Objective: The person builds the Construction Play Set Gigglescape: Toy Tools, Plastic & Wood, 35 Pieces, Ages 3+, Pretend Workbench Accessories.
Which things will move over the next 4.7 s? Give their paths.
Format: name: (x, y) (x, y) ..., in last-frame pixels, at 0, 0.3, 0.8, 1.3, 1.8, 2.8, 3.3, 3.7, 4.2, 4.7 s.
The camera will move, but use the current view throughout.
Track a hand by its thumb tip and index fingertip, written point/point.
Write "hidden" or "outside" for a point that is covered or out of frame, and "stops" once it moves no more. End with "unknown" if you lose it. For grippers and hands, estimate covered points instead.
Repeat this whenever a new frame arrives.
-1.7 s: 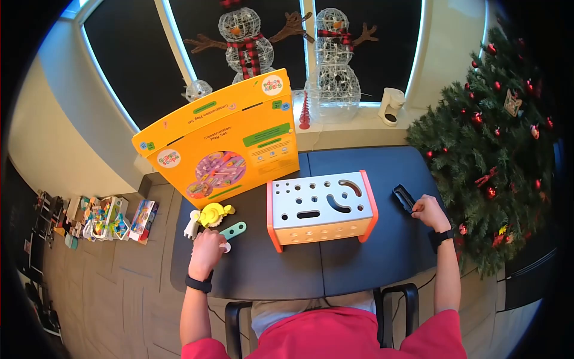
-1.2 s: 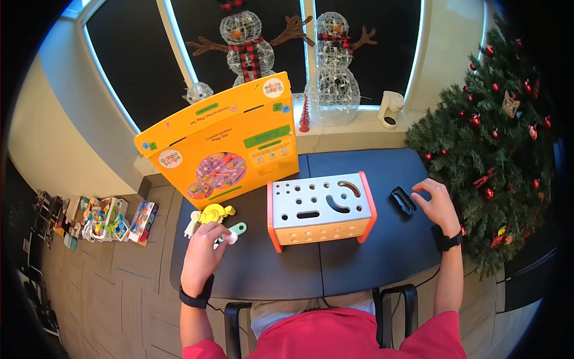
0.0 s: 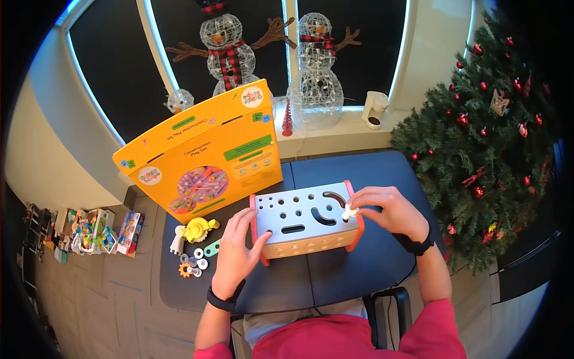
right hand: (360, 214)/(353, 206) (360, 213)/(351, 209) (359, 216)/(350, 216) (350, 221)/(351, 212) (338, 220)/(364, 213) (351, 221)/(346, 216) (343, 213)/(360, 210) (355, 221)/(350, 214) stops

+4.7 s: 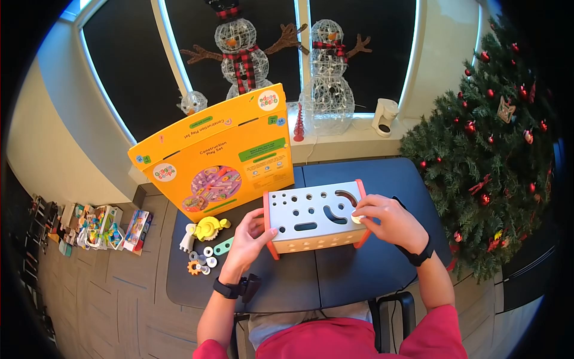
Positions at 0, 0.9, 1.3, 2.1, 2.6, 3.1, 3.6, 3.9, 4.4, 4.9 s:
white toy screw: (357, 218) (361, 226) (360, 229) stops
left hand: (277, 231)/(266, 210) (280, 238)/(265, 206) (281, 240)/(266, 208) stops
right hand: (364, 221)/(357, 216) (370, 222)/(374, 220) (368, 235)/(363, 233) (365, 226)/(375, 229) (363, 234)/(365, 229) (366, 227)/(374, 229) (363, 234)/(366, 229) (362, 230)/(373, 230) (364, 238)/(360, 235) (364, 229)/(374, 230)

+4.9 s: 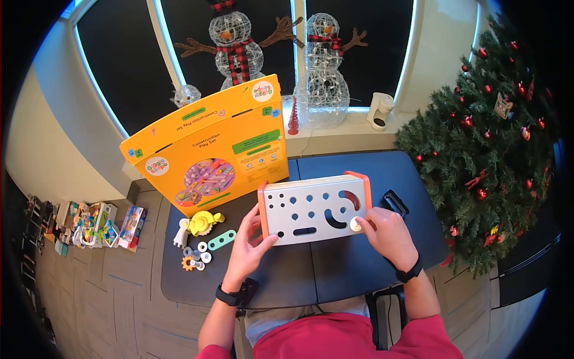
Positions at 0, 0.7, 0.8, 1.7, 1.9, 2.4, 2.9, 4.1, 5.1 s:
white toy screw: (356, 224) (355, 222) (355, 222) (356, 218) (355, 213) (352, 209) (351, 206) (351, 193) (342, 165)
left hand: (276, 237)/(259, 204) (276, 236)/(260, 203) (275, 236)/(260, 203) (274, 231)/(258, 199) (272, 228)/(258, 197) (269, 220)/(259, 194) (273, 244)/(264, 227) (273, 246)/(270, 231) (266, 217)/(270, 218)
right hand: (361, 222)/(371, 224) (360, 229)/(357, 224) (359, 230)/(357, 224) (361, 228)/(372, 201) (357, 236)/(364, 205) (357, 231)/(360, 208) (357, 237)/(358, 217) (358, 238)/(353, 216) (364, 198)/(360, 205)

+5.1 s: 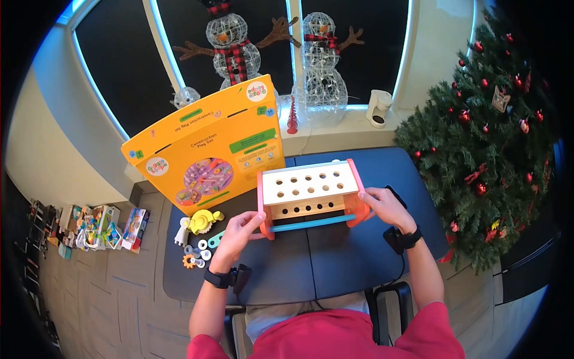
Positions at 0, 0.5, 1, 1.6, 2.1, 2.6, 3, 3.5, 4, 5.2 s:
white toy screw: (205, 254) (205, 254) (205, 254) (205, 254) (205, 254) (205, 254) (204, 256) (232, 222) (251, 209) hidden
left hand: (262, 214)/(267, 215) (261, 206)/(266, 213) (260, 202)/(264, 209) (249, 211)/(251, 213) (177, 217)/(174, 213) (202, 261)/(198, 253) (204, 258)/(203, 252) (229, 222)/(229, 216) (256, 209)/(255, 204) (267, 214)/(265, 197)
right hand: (360, 193)/(356, 200) (357, 189)/(359, 201) (364, 192)/(362, 199) (409, 196)/(408, 196) (353, 237)/(347, 235) (296, 236)/(293, 238) (298, 228)/(298, 230) (291, 232)/(292, 225) stops

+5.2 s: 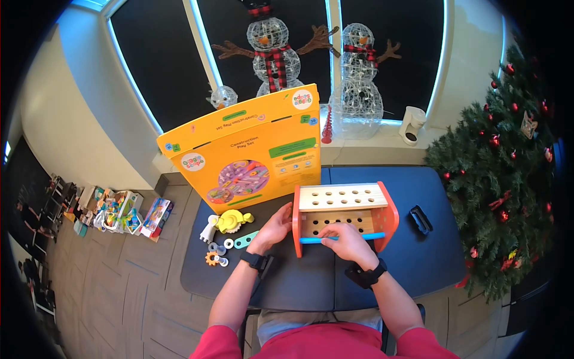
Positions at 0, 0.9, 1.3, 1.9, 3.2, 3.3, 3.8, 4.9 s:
white toy nut: (229, 243) hidden hidden (273, 231) (308, 241) (308, 242) (306, 245) (307, 239)
left hand: (298, 221)/(297, 204) (225, 243)/(230, 239) (227, 240)/(230, 238) (281, 235)/(272, 230) (310, 247)/(306, 241) (310, 248)/(306, 241) (309, 251)/(304, 245) (311, 238)/(309, 233)
right hand: (321, 243)/(320, 237) (323, 241)/(322, 237) (323, 242)/(323, 237) (334, 233)/(330, 229) (376, 247)/(372, 243) (378, 249)/(374, 246) (415, 258)/(412, 257) (338, 229)/(329, 226)

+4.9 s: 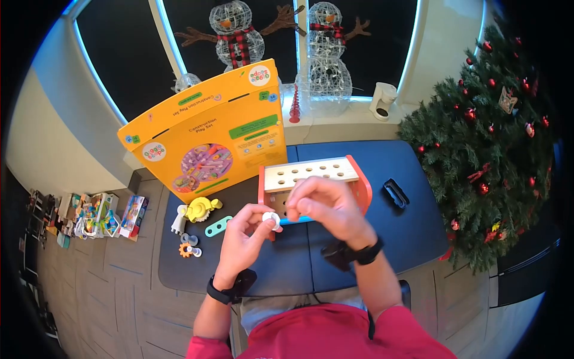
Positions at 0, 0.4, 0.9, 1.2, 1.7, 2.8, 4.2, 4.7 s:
white toy nut: (271, 220) (270, 223) (286, 244) (290, 225) (287, 205) (273, 205) stops
left hand: (275, 219)/(274, 214) (273, 223)/(272, 224) (272, 224)/(261, 224) (284, 221)/(266, 198) (279, 219)/(273, 204) (277, 227)/(274, 213) (277, 226)/(271, 216) (277, 226)/(271, 218)
right hand: (299, 207)/(290, 204) (275, 231)/(270, 221) (291, 239)/(284, 239) (294, 219)/(288, 220) (293, 206)/(284, 201) (274, 202)/(272, 198) (289, 193)/(281, 191) (287, 196)/(279, 193)

